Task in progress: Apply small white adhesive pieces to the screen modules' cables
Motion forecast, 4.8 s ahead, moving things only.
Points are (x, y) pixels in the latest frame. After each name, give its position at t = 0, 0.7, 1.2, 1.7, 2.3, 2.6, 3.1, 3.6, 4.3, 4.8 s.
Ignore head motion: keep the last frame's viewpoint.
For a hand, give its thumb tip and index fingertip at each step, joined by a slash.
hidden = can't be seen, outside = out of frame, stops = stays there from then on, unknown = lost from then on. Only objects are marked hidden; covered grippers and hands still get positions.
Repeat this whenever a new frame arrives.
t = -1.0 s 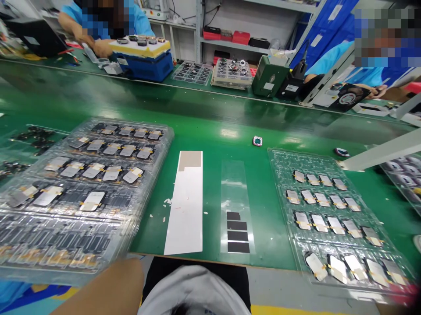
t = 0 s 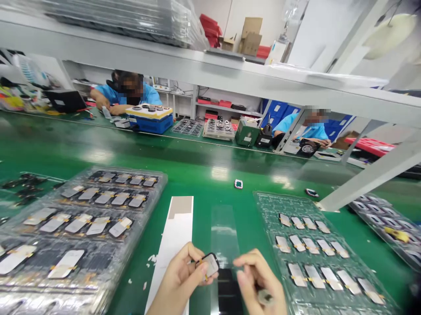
black tweezers with taped end: (262, 293) (266, 273) (264, 273) (269, 272) (258, 276) (257, 282) (250, 279) (248, 277) stops
small screen module: (209, 266) (229, 296) (228, 298) (228, 296) (211, 271) (206, 260) (208, 255) stops
left hand: (212, 257)/(200, 267) (222, 304)/(235, 291) (224, 302)/(236, 295) (225, 300)/(237, 296) (211, 272)/(213, 278) (205, 263)/(214, 254) (208, 264)/(215, 233) stops
right hand: (243, 266)/(240, 266) (252, 269)/(251, 272) (250, 270)/(250, 271) (257, 270)/(259, 270) (247, 270)/(248, 270) (241, 272)/(244, 274) (234, 266)/(239, 269) stops

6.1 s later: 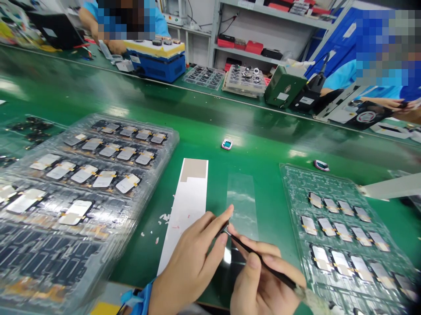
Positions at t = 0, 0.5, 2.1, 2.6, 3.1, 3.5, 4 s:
black tweezers with taped end: (280, 277) (305, 277) hidden (290, 248) (287, 250) (296, 252) (319, 281)
small screen module: (223, 228) (222, 238) hidden hidden hidden hidden hidden
small screen module: (76, 212) (76, 212) (57, 218) (225, 293) (244, 266) (243, 262) (230, 250)
left hand: (221, 232)/(235, 208) (223, 241)/(236, 224) (66, 218)/(72, 214) (218, 295)/(227, 299) (241, 260)/(244, 265) (242, 258)/(247, 263) (229, 253)/(233, 258)
right hand: (256, 250)/(270, 260) (273, 253)/(267, 252) unknown

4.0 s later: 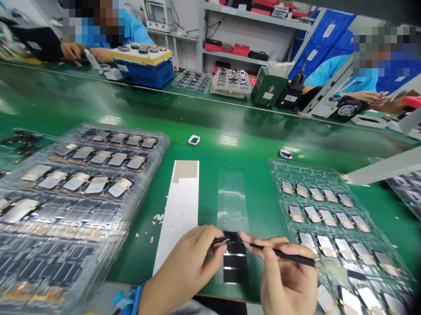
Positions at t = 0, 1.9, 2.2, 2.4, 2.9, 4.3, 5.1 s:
black tweezers with taped end: (296, 258) hidden (336, 250) (280, 243) (273, 259) (248, 250) (250, 252)
small screen module: (18, 210) outside (173, 252) (208, 230) (209, 235) (205, 224) (205, 223)
left hand: (220, 244)/(224, 249) (14, 223)/(29, 217) (159, 253)/(148, 271) (200, 233)/(192, 247) (212, 234)/(220, 227) (205, 229)/(215, 201) (205, 227)/(216, 201)

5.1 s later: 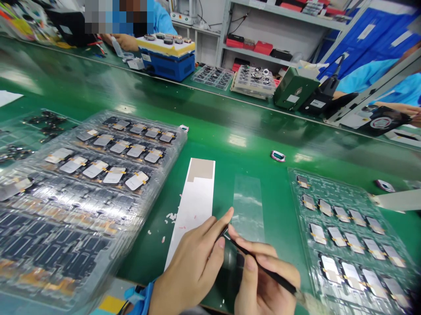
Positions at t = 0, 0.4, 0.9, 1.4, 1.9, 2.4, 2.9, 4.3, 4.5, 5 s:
small screen module: (13, 188) (13, 188) (13, 188) (13, 188) (13, 188) (13, 188) (13, 188) hidden (9, 189) outside
left hand: (221, 237)/(236, 209) (221, 238)/(235, 209) (221, 237)/(234, 207) (222, 235)/(235, 207) (221, 238)/(234, 208) (224, 237)/(235, 208) (221, 238)/(235, 208) (17, 185)/(50, 174) outside/(41, 180) outside

